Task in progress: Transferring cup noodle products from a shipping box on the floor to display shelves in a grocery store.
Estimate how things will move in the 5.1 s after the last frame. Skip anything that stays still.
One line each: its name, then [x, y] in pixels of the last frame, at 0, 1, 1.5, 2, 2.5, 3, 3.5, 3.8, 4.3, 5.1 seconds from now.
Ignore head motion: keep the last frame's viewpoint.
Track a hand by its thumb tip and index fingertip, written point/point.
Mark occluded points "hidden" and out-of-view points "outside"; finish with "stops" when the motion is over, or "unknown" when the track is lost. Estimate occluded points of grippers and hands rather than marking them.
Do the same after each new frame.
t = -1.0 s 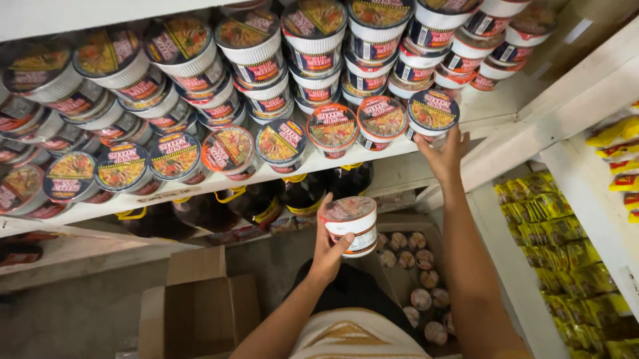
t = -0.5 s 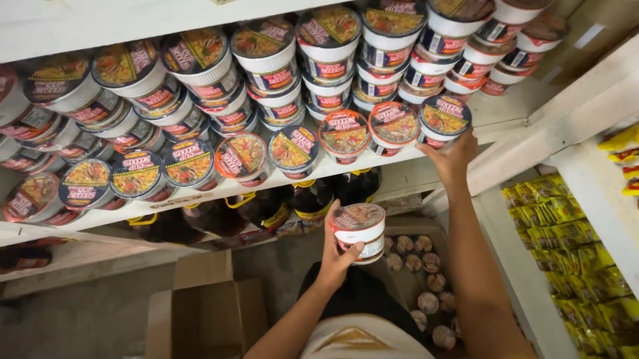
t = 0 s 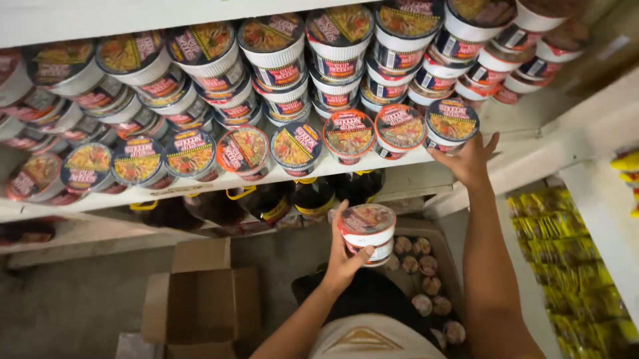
blue-lidded noodle cup: [450, 124] [450, 124] [450, 124] [450, 124] [450, 124] [450, 124] [446, 122] [447, 120] [449, 124] [439, 132]
red-lidded noodle cup: [367, 233] [446, 204] [511, 176] [508, 115] [505, 116] [494, 124] stops
left hand: [373, 247]/[346, 202] [414, 210]/[400, 184] [442, 197]/[442, 165] [441, 135]/[449, 111] [441, 136]/[447, 112] [439, 146]/[442, 121] [392, 155]/[390, 136] [384, 150]/[390, 137] [395, 154]/[394, 136] [348, 159]/[345, 148]
right hand: [429, 151]/[460, 117] [432, 222]/[446, 188] [463, 201]/[499, 167] [464, 139]/[505, 107] [461, 139]/[501, 103] [479, 149]/[523, 115] [432, 147]/[438, 126] [433, 143]/[433, 126] [441, 141]/[434, 130] [399, 147]/[393, 138]

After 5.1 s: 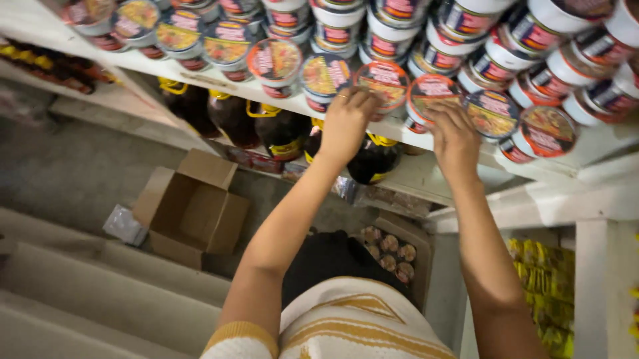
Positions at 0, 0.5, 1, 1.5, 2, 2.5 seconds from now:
left hand: [373, 114]/[375, 101] [332, 133]/[317, 116] [310, 119]/[294, 100] [338, 217]/[345, 204] [324, 244]/[345, 239] [358, 302]/[371, 300]
right hand: [429, 124]/[427, 111] [410, 182]/[413, 169] [401, 216]/[406, 208] [379, 234]/[384, 227] [365, 277]/[379, 274] [367, 332]/[375, 327]

